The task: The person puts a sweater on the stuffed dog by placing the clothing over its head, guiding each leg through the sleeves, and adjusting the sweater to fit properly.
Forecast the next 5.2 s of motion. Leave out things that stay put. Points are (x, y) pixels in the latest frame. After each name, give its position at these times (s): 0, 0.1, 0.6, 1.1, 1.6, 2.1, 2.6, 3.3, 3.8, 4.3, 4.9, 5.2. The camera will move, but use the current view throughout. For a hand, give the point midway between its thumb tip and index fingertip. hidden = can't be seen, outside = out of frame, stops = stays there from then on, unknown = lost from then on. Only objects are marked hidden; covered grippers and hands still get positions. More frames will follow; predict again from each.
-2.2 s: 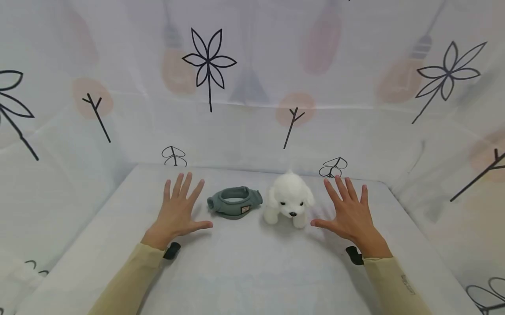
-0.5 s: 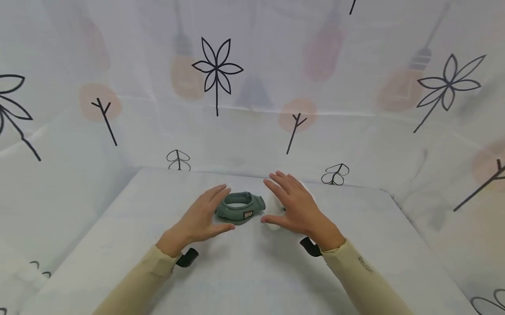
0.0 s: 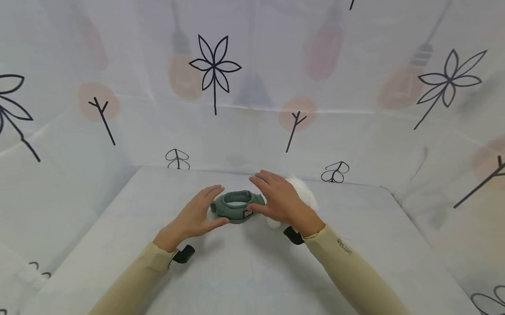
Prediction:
small green sweater: (236, 207) (236, 207) (236, 207) (233, 208) (234, 210) (233, 214) (230, 216) (228, 208) (247, 188) (285, 176) (298, 182) (294, 183)
left hand: (233, 205) (232, 204) (231, 203) (235, 206) (239, 209) (236, 212) (230, 215) (226, 206) (245, 187) (284, 174) (298, 180) (297, 185)
right hand: (257, 194) (254, 193) (242, 200) (244, 206) (246, 207) (246, 211) (245, 217) (243, 206) (264, 185) (304, 173) (314, 182) (311, 184)

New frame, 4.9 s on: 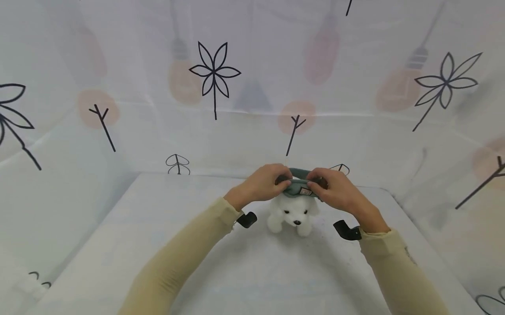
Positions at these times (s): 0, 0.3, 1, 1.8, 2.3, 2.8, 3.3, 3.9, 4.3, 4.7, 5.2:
small green sweater: (299, 185) (296, 187) (296, 191) (294, 204) (292, 206) (286, 202) (271, 201) (271, 197) (270, 203) stops
white stuffed dog: (292, 212) (292, 212) (293, 209) (294, 210) (293, 211) (288, 207) (270, 204) (271, 203) (271, 197) stops
left hand: (298, 183) (298, 188) (298, 202) (296, 210) (293, 211) (286, 204) (268, 203) stops
right hand: (314, 185) (312, 186) (306, 201) (305, 213) (306, 216) (302, 209) (286, 206) stops

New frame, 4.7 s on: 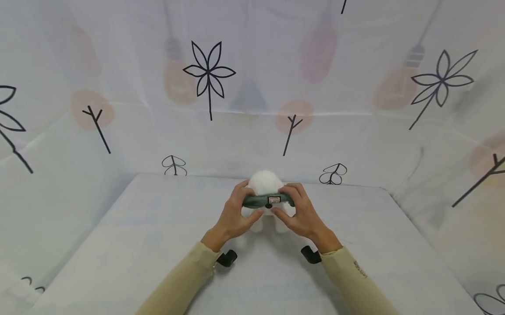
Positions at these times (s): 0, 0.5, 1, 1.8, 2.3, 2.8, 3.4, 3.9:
left hand: (265, 202) (262, 203) (266, 207) (268, 213) (268, 209) stops
right hand: (283, 202) (282, 206) (282, 206) (281, 213) (279, 209) stops

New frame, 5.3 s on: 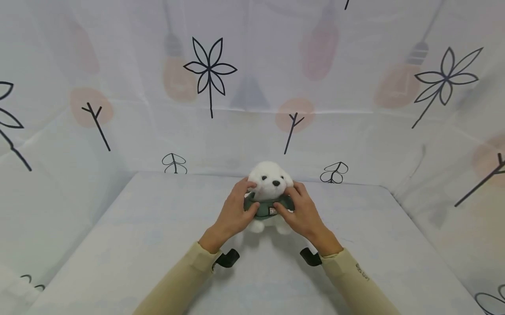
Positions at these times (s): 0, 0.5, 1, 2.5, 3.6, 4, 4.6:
small green sweater: (267, 207) (266, 203) (264, 202) (267, 200) (268, 200) (266, 197) (273, 207)
white stuffed dog: (268, 196) (270, 193) (270, 191) (271, 189) (275, 188) (272, 191) (272, 231)
left hand: (263, 196) (266, 195) (264, 195) (270, 205) (271, 204) (265, 197) (277, 205)
right hand: (284, 201) (285, 200) (281, 207) (284, 207) (284, 206) (285, 205) (276, 208)

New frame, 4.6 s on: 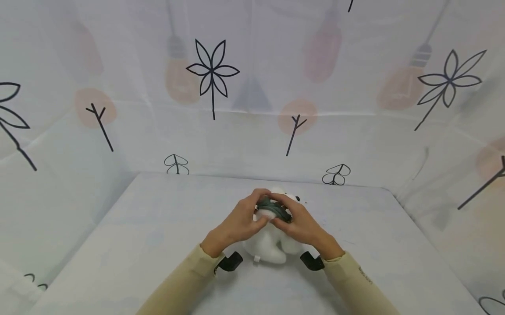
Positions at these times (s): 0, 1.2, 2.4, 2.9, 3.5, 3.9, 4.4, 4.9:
small green sweater: (273, 207) (271, 215) (276, 217) (276, 221) (275, 223) (276, 223) (277, 215) (275, 222)
left hand: (277, 206) (272, 217) (275, 211) (273, 214) (276, 216) (275, 215) (269, 212) (276, 214)
right hand: (276, 209) (276, 218) (285, 207) (281, 215) (282, 214) (282, 213) (290, 201) (281, 210)

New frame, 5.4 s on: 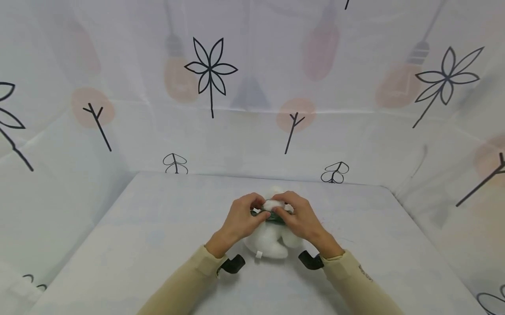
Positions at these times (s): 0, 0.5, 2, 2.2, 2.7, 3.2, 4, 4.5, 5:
small green sweater: (273, 218) (272, 217) (261, 204) (260, 202) (263, 201) (272, 201) (274, 203) (276, 203) (280, 205)
white stuffed dog: (270, 231) (270, 229) (258, 218) (260, 218) (261, 219) (260, 218) (259, 220) (262, 225) (275, 226)
left hand: (275, 210) (273, 210) (256, 196) (264, 199) (271, 205) (266, 203) (270, 208) (276, 213) (276, 207)

